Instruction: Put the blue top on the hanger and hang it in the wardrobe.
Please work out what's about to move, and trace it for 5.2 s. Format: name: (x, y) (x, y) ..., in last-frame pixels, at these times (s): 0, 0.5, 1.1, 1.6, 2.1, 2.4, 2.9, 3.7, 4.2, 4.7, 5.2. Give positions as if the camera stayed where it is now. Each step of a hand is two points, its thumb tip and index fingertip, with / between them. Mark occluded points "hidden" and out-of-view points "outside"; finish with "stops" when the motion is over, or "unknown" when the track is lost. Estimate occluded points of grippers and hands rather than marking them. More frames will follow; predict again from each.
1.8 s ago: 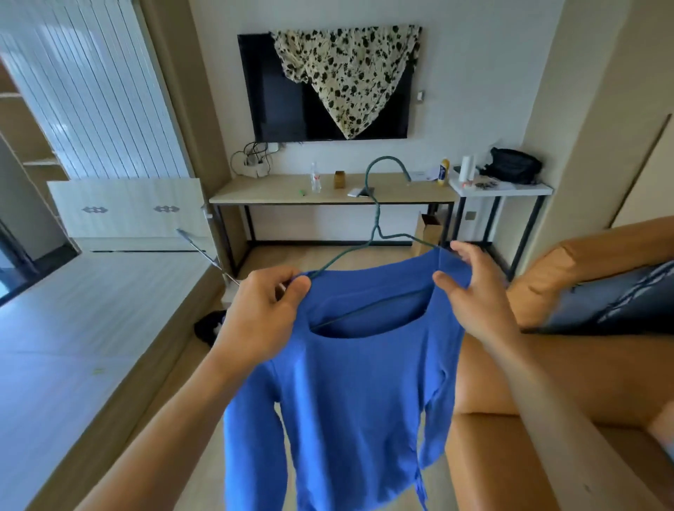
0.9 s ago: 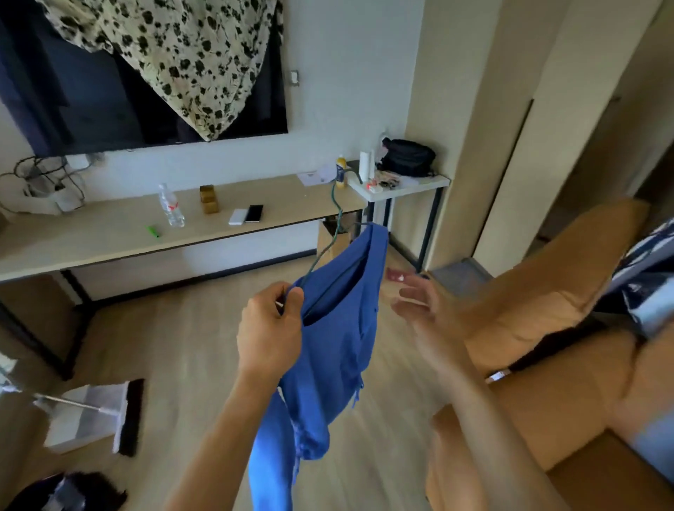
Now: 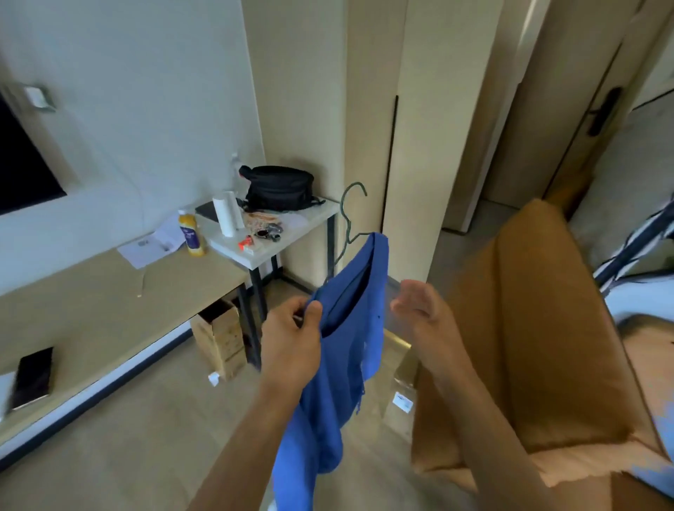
blue long-sleeved top: (337, 358) (369, 219) (434, 169) (477, 148) (504, 127) (508, 135) (536, 118) (492, 83) (457, 58) (422, 54) (418, 61)
teal wire hanger: (348, 240) (393, 157) (461, 122) (507, 105) (526, 91) (533, 88) (525, 87) (483, 56) (452, 22) (418, 9) (414, 18)
left hand: (313, 301)/(311, 329) (368, 189)/(365, 202) (440, 145)/(437, 153) (488, 126)/(486, 132) (513, 110)/(510, 114) (520, 112)/(522, 114) (535, 101)/(537, 104) (476, 75)/(479, 78) (450, 46)/(452, 49) (437, 44)/(439, 45) (435, 46)/(437, 49)
right hand: (393, 302)/(397, 285) (411, 198)/(419, 189) (471, 155)/(475, 150) (506, 137)/(509, 136) (522, 120)/(521, 119) (523, 117)/(521, 117) (535, 106)/(534, 110) (492, 70)/(499, 71) (459, 30)/(457, 37) (423, 14)/(418, 15) (419, 27)/(414, 29)

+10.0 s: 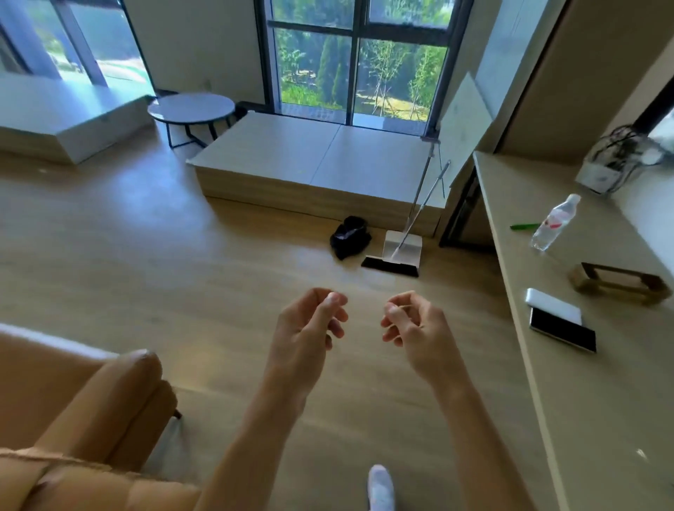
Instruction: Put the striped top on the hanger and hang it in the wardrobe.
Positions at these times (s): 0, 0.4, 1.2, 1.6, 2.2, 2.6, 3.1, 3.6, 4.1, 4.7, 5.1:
left hand: (334, 297)/(351, 307) (286, 177)/(300, 177) (125, 111)/(136, 112) (41, 91)/(54, 94) outside outside outside outside outside outside outside
right hand: (389, 305)/(384, 310) (325, 174)/(323, 180) (154, 114)/(155, 118) (56, 97)/(57, 100) outside outside outside outside outside outside outside

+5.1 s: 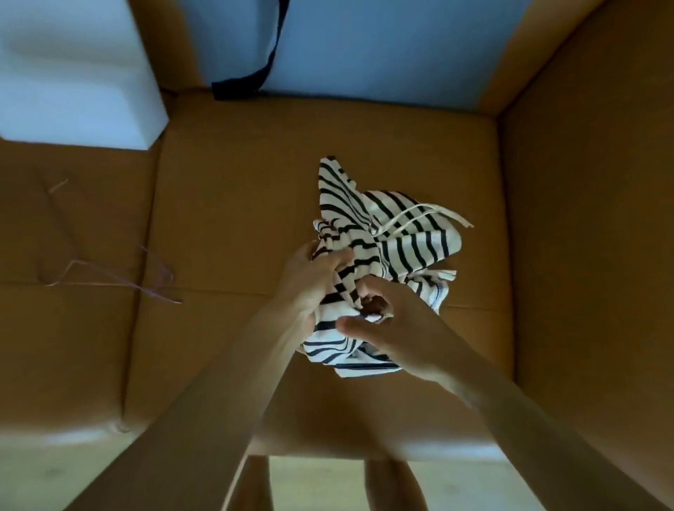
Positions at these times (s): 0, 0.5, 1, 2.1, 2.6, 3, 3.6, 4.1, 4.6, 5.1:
black and white striped top: (374, 258) (337, 303) (325, 276) (304, 299) (302, 300) (288, 302) (269, 328) hidden hidden hidden
left hand: (356, 242)/(351, 242) (358, 339)/(347, 348) (249, 276)/(237, 284) (243, 324)/(218, 304) (241, 275)/(249, 268) (201, 297)/(191, 283) (310, 246)/(327, 199) unknown
right hand: (334, 324)/(349, 312) (345, 272)/(342, 259) (456, 216)/(436, 224) (314, 367)/(288, 345) (338, 294)/(340, 278) (357, 318)/(364, 307) (295, 206)/(314, 212) unknown

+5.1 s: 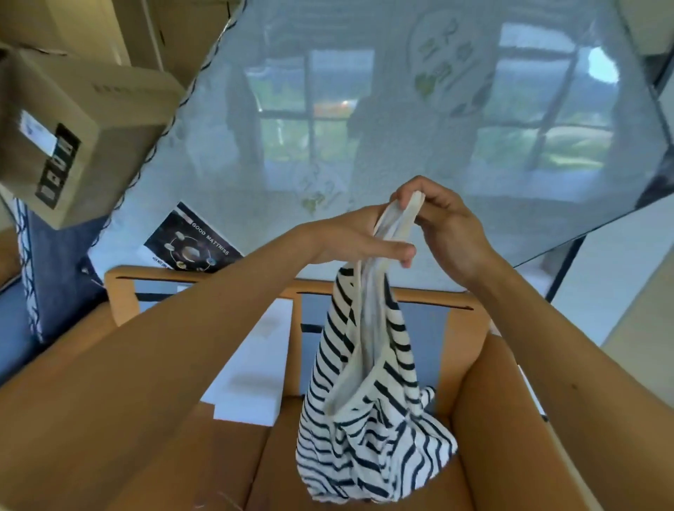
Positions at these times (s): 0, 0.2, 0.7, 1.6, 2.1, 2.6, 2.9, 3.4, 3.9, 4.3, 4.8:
black and white striped top: (369, 406) (380, 399) (372, 362) (389, 405) (410, 383) (383, 333) (375, 337) (333, 419) (272, 510) outside outside
purple wire hanger: (223, 497) (223, 497) (223, 497) (223, 497) (223, 497) (223, 497) (223, 497) (223, 497) (223, 497) (223, 497) (222, 469)
left hand: (415, 253)/(416, 237) (414, 206)/(400, 229) (400, 169)/(363, 197) (414, 277)/(422, 249) (407, 195)/(418, 207) (296, 185)/(307, 192) (303, 221)/(286, 235) (263, 372)/(243, 387) (248, 489)/(243, 497) (219, 497)/(217, 506) (199, 510)/outside
right hand: (403, 210)/(398, 213) (421, 233)/(425, 217) (423, 316)/(422, 315) (393, 247)/(396, 227) (433, 297)/(441, 272) (521, 253)/(507, 247) (493, 211)/(492, 213) unknown

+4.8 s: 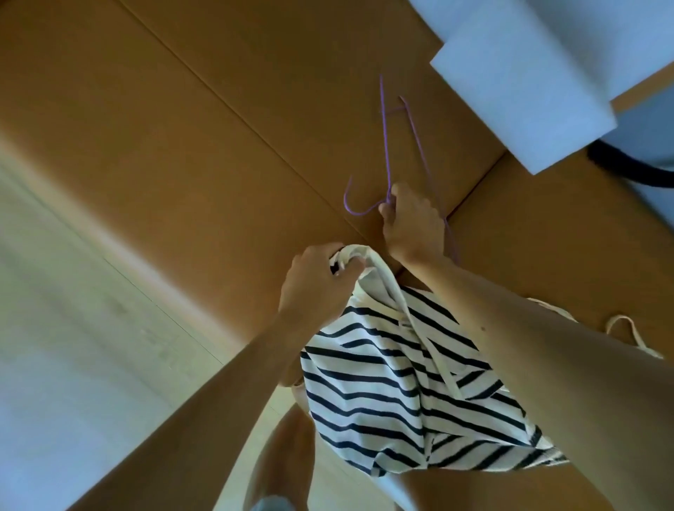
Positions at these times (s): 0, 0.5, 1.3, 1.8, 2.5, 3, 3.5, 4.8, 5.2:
black and white striped top: (411, 385) (487, 426) hidden hidden hidden hidden hidden hidden hidden
purple wire hanger: (402, 184) (561, 177) hidden hidden hidden hidden hidden hidden hidden
left hand: (361, 255)/(354, 271) (444, 272)/(431, 293) unknown
right hand: (385, 201)/(390, 201) (593, 151)/(586, 189) unknown

